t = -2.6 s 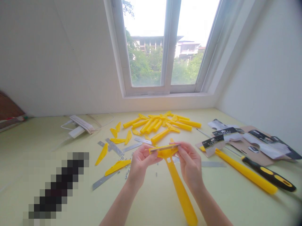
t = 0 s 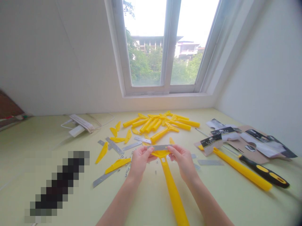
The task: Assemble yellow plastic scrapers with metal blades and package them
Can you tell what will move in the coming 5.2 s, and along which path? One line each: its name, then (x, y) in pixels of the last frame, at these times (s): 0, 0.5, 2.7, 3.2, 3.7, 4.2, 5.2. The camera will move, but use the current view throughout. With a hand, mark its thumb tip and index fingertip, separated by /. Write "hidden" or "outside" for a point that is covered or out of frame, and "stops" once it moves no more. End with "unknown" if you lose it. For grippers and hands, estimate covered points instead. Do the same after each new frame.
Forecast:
metal scraper blade: (160, 148) (161, 149) (162, 154) (160, 153) (158, 153) (158, 152) (159, 150)
yellow plastic clamp plate: (172, 142) (172, 142) hidden (178, 150) (162, 147) (159, 153) (178, 138)
left hand: (155, 146)/(157, 148) (157, 148)/(157, 151) (155, 155)/(159, 154) (154, 153)/(158, 154) (153, 152)/(157, 151) (156, 152)/(159, 150) (154, 150)/(157, 150)
right hand: (168, 146)/(166, 149) (169, 146)/(168, 151) (153, 130)/(154, 128) (170, 140)/(170, 138) (164, 143)/(165, 139) (161, 151)/(157, 146) (178, 136)/(179, 135)

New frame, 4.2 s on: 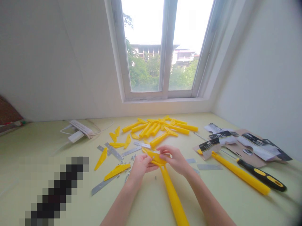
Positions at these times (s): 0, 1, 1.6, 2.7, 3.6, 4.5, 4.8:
yellow scraper handle: (170, 188) (170, 188) (171, 188) (171, 189) (169, 186) (164, 175) (165, 179)
metal scraper blade: (158, 157) (158, 155) (159, 155) (159, 155) (156, 152) (149, 146) (151, 149)
yellow plastic clamp plate: (158, 158) (177, 142) (177, 147) (181, 145) (180, 141) (175, 145) (173, 146)
left hand: (155, 157)/(159, 155) (154, 155)/(157, 155) (153, 156)/(156, 156) (153, 156)/(157, 155) (150, 154)/(154, 152) (143, 149)/(146, 147) (146, 152)/(148, 150)
right hand: (161, 155)/(157, 151) (177, 141)/(178, 139) (176, 140)/(177, 140) (180, 142)/(180, 142) (178, 143)/(178, 144) (181, 147)/(173, 144) (178, 145)/(172, 144)

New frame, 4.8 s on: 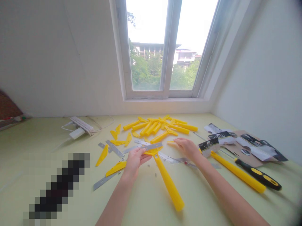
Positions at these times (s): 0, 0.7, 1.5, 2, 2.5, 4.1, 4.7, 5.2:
yellow scraper handle: (166, 176) (166, 177) (165, 175) (165, 175) (165, 175) (161, 165) (162, 168) (167, 178)
metal scraper blade: (152, 147) (153, 147) (151, 146) (151, 146) (151, 146) (144, 140) (147, 142) (154, 148)
yellow plastic clamp plate: (174, 144) (172, 143) (171, 139) (173, 138) (174, 133) (172, 139) stops
yellow plastic clamp plate: hidden hidden hidden hidden hidden hidden (158, 137) (172, 133)
left hand: (147, 149)/(149, 148) (146, 149)/(149, 148) (146, 149)/(148, 147) (146, 149)/(148, 148) (146, 149)/(148, 147) (138, 146)/(139, 143) (140, 146)/(142, 144) (148, 151)/(150, 150)
right hand: (178, 144)/(172, 143) (180, 143)/(172, 142) (175, 145)/(171, 140) (173, 140)/(174, 141) (172, 136)/(180, 141) (158, 145)/(158, 148) (159, 140)/(158, 142) (172, 138)/(174, 135)

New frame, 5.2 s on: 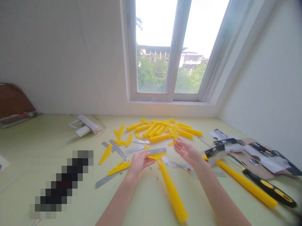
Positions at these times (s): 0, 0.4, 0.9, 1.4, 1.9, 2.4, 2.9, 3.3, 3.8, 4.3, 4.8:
yellow scraper handle: (169, 183) (170, 187) (171, 187) (170, 187) (170, 187) (170, 186) (171, 186) (172, 188) stops
yellow plastic clamp plate: (175, 136) (167, 139) (166, 140) (173, 142) (179, 140) (170, 148) (157, 155) stops
left hand: (150, 153)/(153, 153) (152, 154)/(155, 154) (153, 154)/(156, 154) (152, 154)/(156, 153) (152, 154)/(155, 154) (152, 154)/(156, 153) (153, 153)/(157, 152) (155, 154)/(159, 152) (156, 151)/(159, 151) (154, 149)/(158, 151) (156, 153)/(158, 152)
right hand: (175, 141)/(177, 139) (169, 144)/(168, 142) (166, 147)/(167, 145) (171, 146)/(172, 139) (182, 136)/(177, 138) (172, 143)/(173, 139) (161, 152)/(161, 151) (162, 152)/(160, 152) (165, 152)/(162, 152) (164, 151)/(161, 149) (163, 151)/(161, 149)

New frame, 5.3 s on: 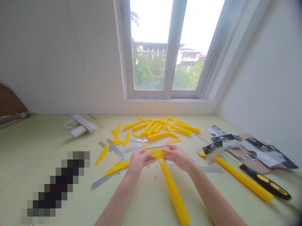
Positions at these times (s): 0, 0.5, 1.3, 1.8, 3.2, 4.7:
yellow scraper handle: (172, 185) (168, 180) (164, 185) (150, 189) (138, 183) (148, 195)
metal scraper blade: (157, 147) (158, 143) (156, 146) (154, 146) (149, 145) (162, 156)
yellow plastic clamp plate: (157, 153) (158, 148) (156, 151) (154, 151) (148, 150) (162, 163)
left hand: (153, 151)/(156, 149) (153, 146)/(158, 148) (154, 149)/(162, 150) (154, 150)/(157, 154) (146, 148)/(146, 151) (160, 158)/(163, 157)
right hand: (162, 151)/(159, 149) (162, 148)/(161, 150) (159, 151)/(160, 154) (158, 154)/(161, 154) (160, 164)/(157, 168) (157, 156)/(158, 153)

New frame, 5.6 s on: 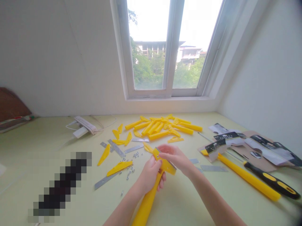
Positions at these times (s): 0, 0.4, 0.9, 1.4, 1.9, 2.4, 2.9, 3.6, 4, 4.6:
yellow scraper handle: (150, 195) (150, 196) (149, 197) (149, 197) (149, 195) (136, 181) (139, 184) (140, 183) (140, 183) (141, 186)
metal scraper blade: (167, 159) (167, 160) (167, 159) (167, 159) (166, 159) (144, 141) (148, 145) (148, 144) (149, 145) (151, 146)
yellow plastic clamp plate: (165, 163) (165, 165) (165, 163) (165, 164) (165, 163) (143, 146) (148, 150) (148, 149) (148, 150) (150, 151)
small metal screw: hidden hidden hidden hidden hidden (150, 167) hidden hidden (153, 162) (156, 150)
left hand: (161, 158)/(165, 158) (162, 159)/(166, 159) (162, 158)/(165, 159) (162, 158)/(166, 159) (161, 158)/(164, 158) (141, 143)/(142, 148) (146, 147)/(147, 150) (146, 147)/(147, 150) (146, 147)/(147, 151) (148, 148)/(149, 151)
right hand: (159, 153)/(157, 151) (160, 157)/(158, 158) (160, 157)/(159, 159) (161, 158)/(158, 158) (159, 157)/(156, 158) (159, 168)/(155, 170) (157, 154)/(155, 156) (155, 156)/(153, 160) (154, 160)/(153, 165) (159, 149)/(158, 152)

